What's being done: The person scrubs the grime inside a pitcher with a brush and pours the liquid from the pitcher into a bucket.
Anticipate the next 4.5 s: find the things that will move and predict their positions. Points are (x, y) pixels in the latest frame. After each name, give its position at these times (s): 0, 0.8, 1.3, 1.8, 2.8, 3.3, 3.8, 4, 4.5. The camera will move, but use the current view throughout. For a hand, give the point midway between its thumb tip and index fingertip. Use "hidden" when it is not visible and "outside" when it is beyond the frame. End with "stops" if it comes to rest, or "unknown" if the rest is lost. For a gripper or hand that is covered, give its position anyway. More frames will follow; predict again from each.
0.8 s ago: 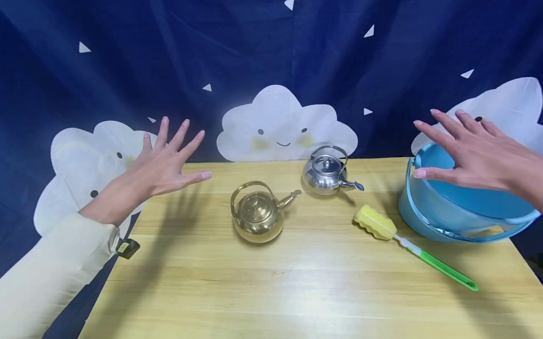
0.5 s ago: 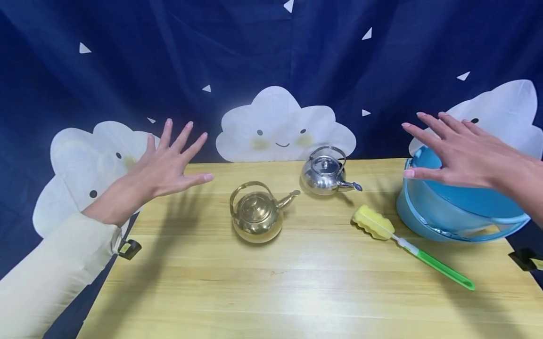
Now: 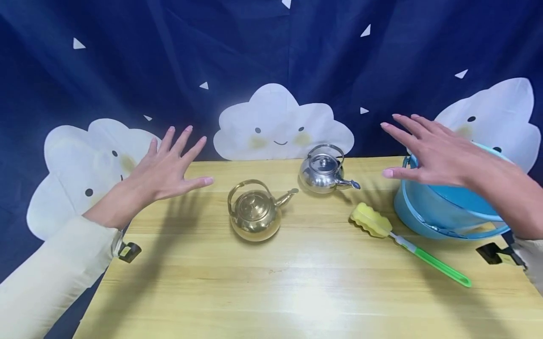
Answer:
left hand: (205, 158) (206, 163) (207, 169) (206, 176) (212, 196) (216, 201) (218, 205) (219, 207) (222, 211)
right hand: (384, 146) (354, 157) (333, 164) (319, 167) (297, 180) (285, 187) (277, 191) (272, 193) (261, 199)

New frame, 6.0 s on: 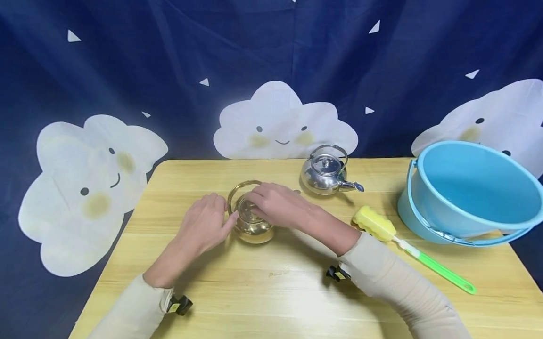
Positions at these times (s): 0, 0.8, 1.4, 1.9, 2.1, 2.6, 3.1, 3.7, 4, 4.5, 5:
gold teapot lid: (252, 208) (254, 209) (254, 209) (255, 209) (255, 209) (256, 209) (264, 210) (280, 211) (285, 211) (295, 209) (303, 208)
right hand: (246, 206) (248, 205) (249, 204) (252, 204) (252, 203) (252, 204) (259, 205) (276, 207) (282, 207) (293, 205) (301, 204)

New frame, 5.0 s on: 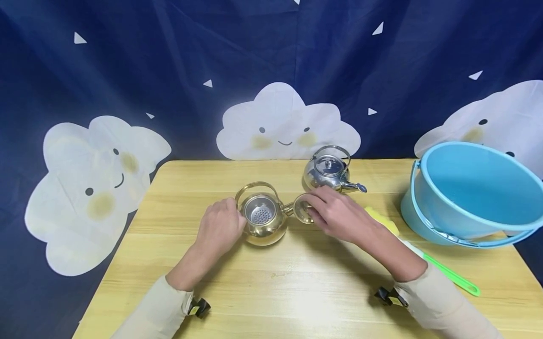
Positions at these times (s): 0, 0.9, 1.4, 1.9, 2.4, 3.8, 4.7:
gold teapot lid: (306, 208) (318, 207) (322, 207) (320, 209) (312, 211) stops
right hand: (304, 205) (317, 202) (323, 203) (320, 206) (311, 206) (307, 205) (307, 205)

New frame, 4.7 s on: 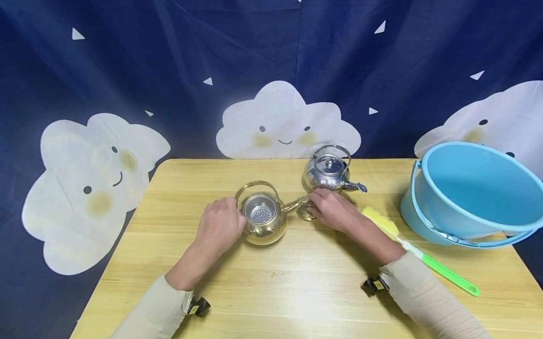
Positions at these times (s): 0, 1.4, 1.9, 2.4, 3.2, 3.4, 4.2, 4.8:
right hand: (307, 204) (310, 199) (307, 196) (305, 196) (291, 203) (287, 205) (266, 218) (257, 224)

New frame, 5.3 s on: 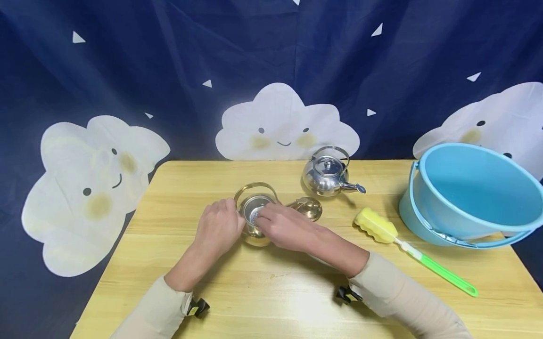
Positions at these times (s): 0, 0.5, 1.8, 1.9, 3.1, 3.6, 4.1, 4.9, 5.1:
metal tea strainer: (259, 211) (259, 211) (257, 208) (257, 207) (258, 204) (259, 204) (262, 204) (276, 202) (280, 202)
right hand: (259, 224) (257, 227) (258, 219) (258, 218) (259, 217) (261, 215) (262, 218) (276, 216) (280, 217)

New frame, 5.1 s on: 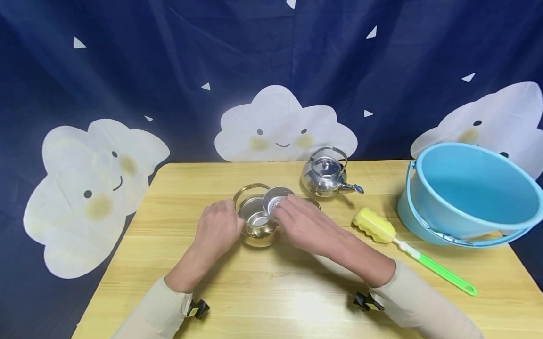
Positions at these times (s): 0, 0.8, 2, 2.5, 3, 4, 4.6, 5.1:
metal tea strainer: (278, 202) (299, 201) (315, 203) (319, 204) (319, 210) (319, 221) stops
right hand: (278, 217) (295, 216) (312, 218) (314, 219) (318, 223) (317, 235) (318, 238) (319, 240)

